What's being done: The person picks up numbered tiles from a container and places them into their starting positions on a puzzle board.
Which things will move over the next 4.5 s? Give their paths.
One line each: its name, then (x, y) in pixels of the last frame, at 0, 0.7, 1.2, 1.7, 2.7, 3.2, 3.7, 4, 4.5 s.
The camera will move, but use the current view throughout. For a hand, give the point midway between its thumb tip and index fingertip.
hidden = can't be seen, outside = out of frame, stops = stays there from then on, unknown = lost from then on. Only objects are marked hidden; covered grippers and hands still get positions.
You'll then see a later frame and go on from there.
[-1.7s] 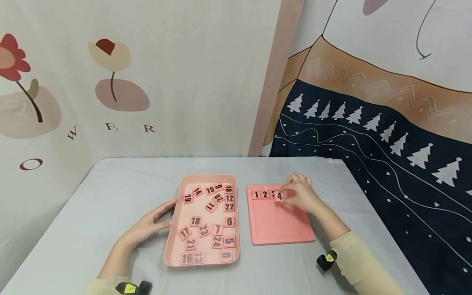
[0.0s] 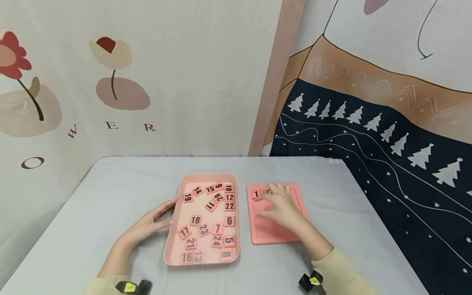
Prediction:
pink number 5 tile: (229, 240) (229, 240) (229, 241) (228, 240) (248, 215) (273, 210) (285, 207) (289, 205) (291, 204)
right hand: (248, 208) (221, 238) (222, 244) (222, 244) (241, 219) (265, 213) (278, 209) (282, 208) (284, 206)

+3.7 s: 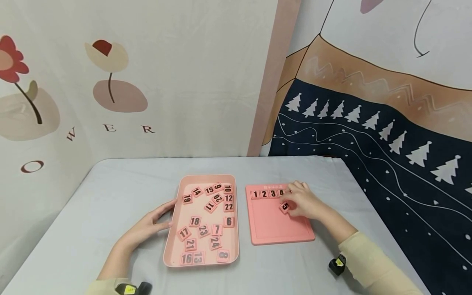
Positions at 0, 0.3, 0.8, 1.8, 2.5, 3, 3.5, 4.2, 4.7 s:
pink number 5 tile: (285, 206) (288, 205) (290, 203) (292, 200) (294, 195) (291, 193) stops
right hand: (278, 209) (282, 208) (284, 206) (287, 202) (288, 196) (286, 194) (280, 192) (236, 210) (222, 222)

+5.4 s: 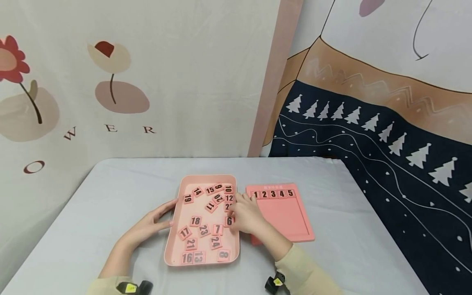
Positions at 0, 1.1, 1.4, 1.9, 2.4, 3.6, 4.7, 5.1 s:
pink number 6 tile: (229, 221) (232, 212) (245, 206) (258, 204) (257, 202) hidden (257, 202) (257, 202)
right hand: (224, 225) (225, 216) (238, 209) (251, 206) (250, 205) (220, 221) (214, 232) (214, 229)

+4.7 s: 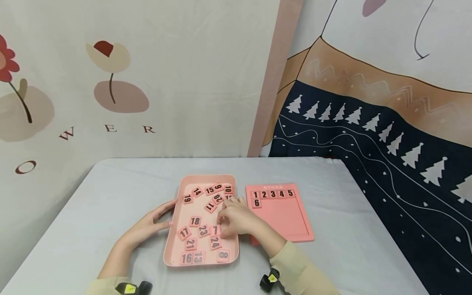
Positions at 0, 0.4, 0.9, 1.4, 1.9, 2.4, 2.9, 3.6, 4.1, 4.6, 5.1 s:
pink number 7 tile: (215, 230) (216, 228) (222, 220) (245, 212) (263, 208) (268, 205) stops
right hand: (213, 233) (213, 230) (221, 222) (243, 213) (259, 210) (265, 205) (263, 204) (260, 202) (247, 206) (233, 215) (220, 228)

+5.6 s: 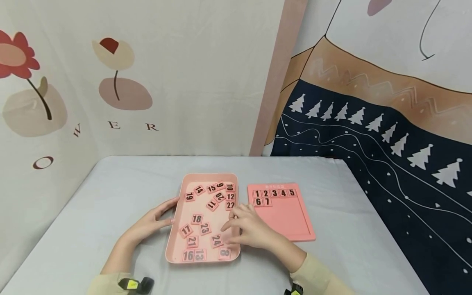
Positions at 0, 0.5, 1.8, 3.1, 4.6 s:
pink number 8 tile: (225, 253) (225, 253) (224, 227) (273, 204) (281, 203)
right hand: (217, 239) (217, 248) (218, 232) (265, 208) (274, 209)

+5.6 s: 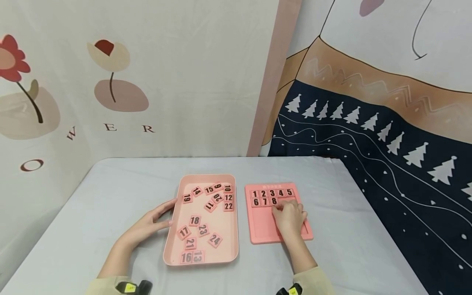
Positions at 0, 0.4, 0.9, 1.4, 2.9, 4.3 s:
pink number 9 tile: (218, 186) (218, 186) (218, 186) (218, 186) (218, 185) (228, 180)
right hand: (268, 208) (262, 204) (242, 197) (224, 190) (212, 191) (224, 183)

